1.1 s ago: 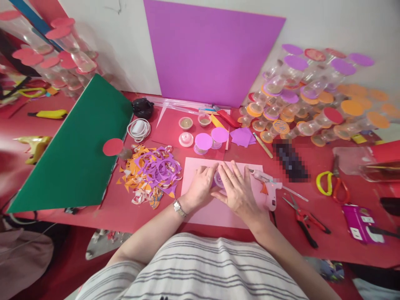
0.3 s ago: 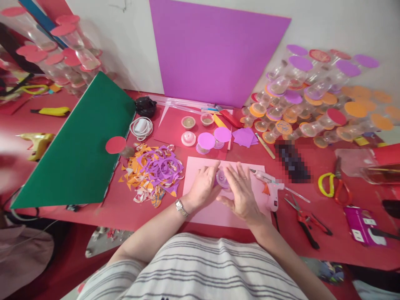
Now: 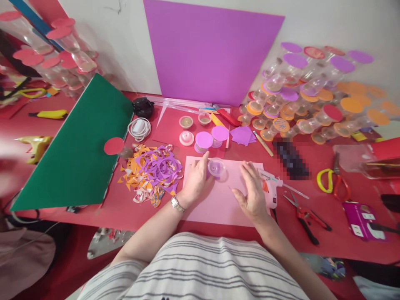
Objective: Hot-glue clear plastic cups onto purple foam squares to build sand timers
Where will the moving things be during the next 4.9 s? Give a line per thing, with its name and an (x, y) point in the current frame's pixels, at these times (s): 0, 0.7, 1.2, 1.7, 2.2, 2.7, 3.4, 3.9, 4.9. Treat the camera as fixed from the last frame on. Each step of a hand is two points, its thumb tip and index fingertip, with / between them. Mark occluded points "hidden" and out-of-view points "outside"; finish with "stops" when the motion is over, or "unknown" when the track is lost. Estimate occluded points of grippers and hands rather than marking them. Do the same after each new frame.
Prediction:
clear plastic cup: (186, 137) (186, 137) (186, 137) (186, 137) (186, 137) (185, 136) (174, 149) (206, 197) (220, 198)
left hand: (210, 176)/(209, 152) (209, 175)/(208, 152) (206, 173)/(203, 152) (184, 160)/(187, 152) (179, 146)/(183, 138) (183, 140)/(185, 131) (175, 152)/(171, 142) (218, 214)/(209, 188) (228, 212)/(224, 188)
right hand: (233, 189)/(242, 167) (207, 185)/(208, 164) (214, 204)/(210, 189) (223, 189)/(219, 178) (226, 186)/(223, 178) (226, 187)/(219, 180) (225, 190)/(219, 184) (240, 192)/(239, 185) (274, 193)/(272, 190)

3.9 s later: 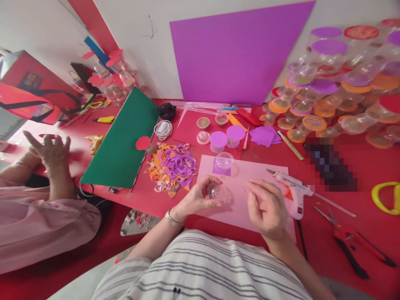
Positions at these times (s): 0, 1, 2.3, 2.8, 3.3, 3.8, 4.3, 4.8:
clear plastic cup: (216, 193) (230, 196) (220, 190) (221, 191) (221, 190) (214, 190) stops
pink hot glue gun: (292, 187) (298, 188) (280, 217) (268, 216) (268, 216) (288, 214) (277, 220) (273, 218)
left hand: (225, 209)/(220, 186) (237, 211)/(236, 187) (229, 200)/(222, 181) (232, 200)/(227, 182) (232, 201)/(226, 183) (219, 201)/(221, 183) (217, 206)/(217, 183) (214, 202)/(216, 182)
right hand: (250, 192)/(246, 183) (298, 201)/(299, 199) (269, 238)/(263, 237) (259, 231)/(255, 228) (257, 229)/(254, 224) (271, 227)/(267, 223) (265, 231)/(260, 232) (261, 229)/(258, 230)

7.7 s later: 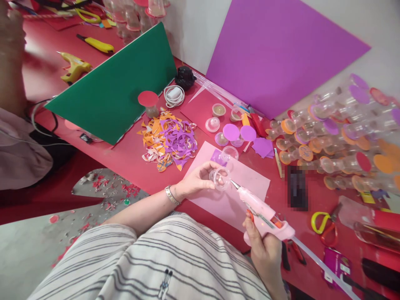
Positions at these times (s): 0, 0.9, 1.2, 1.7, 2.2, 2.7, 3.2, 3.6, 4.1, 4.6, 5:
left hand: (217, 188)/(220, 172) (218, 184)/(222, 172) (218, 186)/(223, 175) (218, 181)/(224, 171) (220, 184)/(224, 168) (219, 181)/(225, 167) stops

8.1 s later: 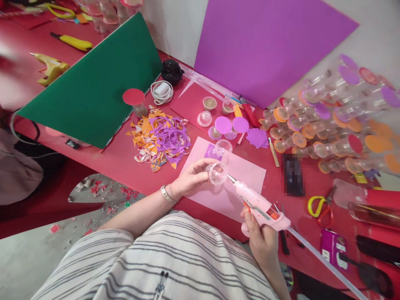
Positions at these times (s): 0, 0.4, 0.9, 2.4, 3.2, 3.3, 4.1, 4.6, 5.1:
pink hot glue gun: (259, 205) (257, 208) (258, 206) (259, 206) (259, 206) (259, 206) (258, 208) (257, 208) (266, 211)
right hand: (244, 215)/(238, 213) (243, 218)/(238, 222) (243, 217)/(238, 216) (246, 214)/(239, 214) (247, 217)/(242, 211) (247, 218)/(242, 212) (247, 219)/(241, 215) (249, 217)/(240, 214) (259, 224)/(248, 215)

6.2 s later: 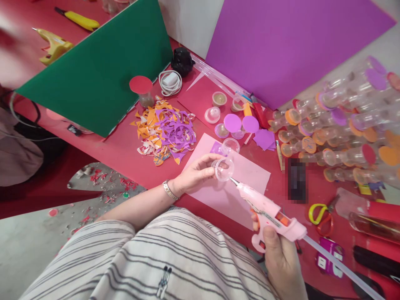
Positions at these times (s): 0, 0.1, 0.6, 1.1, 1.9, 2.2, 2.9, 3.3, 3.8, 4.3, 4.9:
right hand: (261, 228)/(250, 218) (263, 227)/(252, 218) (262, 222)/(253, 216) (263, 219)/(254, 213) (261, 221)/(250, 215) (263, 219)/(251, 214) (263, 218)/(251, 211) (260, 221)/(250, 213) (247, 221)/(243, 217) (246, 224)/(244, 220) (242, 227)/(241, 222)

